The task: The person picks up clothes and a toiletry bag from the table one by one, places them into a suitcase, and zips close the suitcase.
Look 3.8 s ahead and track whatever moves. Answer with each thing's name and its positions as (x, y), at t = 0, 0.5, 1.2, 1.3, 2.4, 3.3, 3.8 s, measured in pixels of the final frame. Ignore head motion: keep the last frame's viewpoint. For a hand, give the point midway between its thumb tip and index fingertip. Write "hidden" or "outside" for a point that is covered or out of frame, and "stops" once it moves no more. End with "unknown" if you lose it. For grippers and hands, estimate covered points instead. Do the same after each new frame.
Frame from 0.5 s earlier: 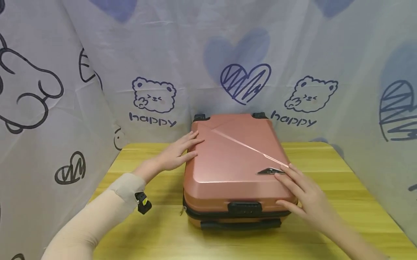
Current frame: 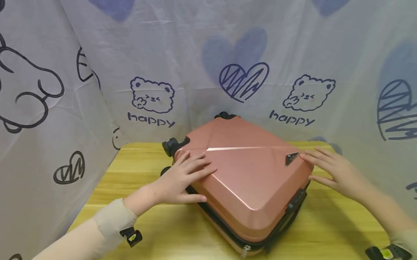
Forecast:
pink hard-shell suitcase: (242, 171) (235, 161) (236, 155) stops
left hand: (210, 180) (233, 171) (266, 197) (270, 202) (289, 196) (289, 196) (283, 191)
right hand: (297, 165) (279, 145) (274, 164) (274, 165) (286, 158) stops

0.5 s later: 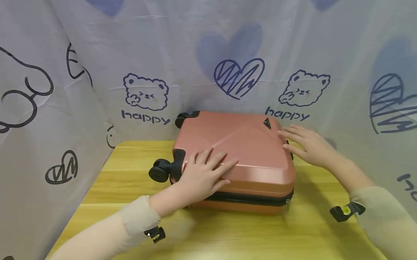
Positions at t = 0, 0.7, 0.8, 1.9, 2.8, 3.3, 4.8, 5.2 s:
left hand: (231, 169) (264, 193) (268, 198) (286, 191) (286, 192) (281, 187) (276, 190) (273, 192)
right hand: (276, 141) (271, 161) (271, 161) (282, 155) (282, 155) (283, 155) (276, 161) (277, 161)

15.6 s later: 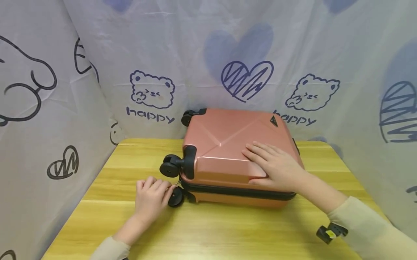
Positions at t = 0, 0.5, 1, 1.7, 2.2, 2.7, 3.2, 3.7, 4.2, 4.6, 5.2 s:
pink hard-shell suitcase: (241, 157) (241, 158) (241, 157) (237, 160) (228, 166) (231, 163) (236, 160) (236, 160) (235, 159) (238, 159) (241, 158)
left hand: (174, 182) (160, 159) (188, 135) (191, 162) (204, 187) (232, 190) (230, 176) (208, 162) unknown
right hand: (242, 165) (252, 157) (279, 166) (285, 144) (273, 132) (255, 138) (267, 160) (283, 184) (278, 198) (285, 197) (284, 204)

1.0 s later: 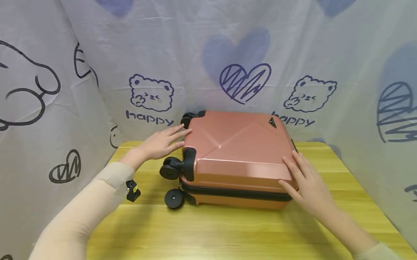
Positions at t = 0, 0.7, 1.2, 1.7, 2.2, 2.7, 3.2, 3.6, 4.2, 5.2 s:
pink hard-shell suitcase: (240, 159) (235, 162) (226, 168) (229, 165) (234, 162) (235, 161) (234, 161) (237, 161) (240, 160) (243, 159)
left hand: (187, 137) (190, 165) (203, 189) (230, 191) (229, 178) (207, 164) unknown
right hand: (276, 167) (282, 146) (271, 133) (254, 139) (265, 161) (281, 185) (277, 199) (283, 198) (282, 205) (258, 206)

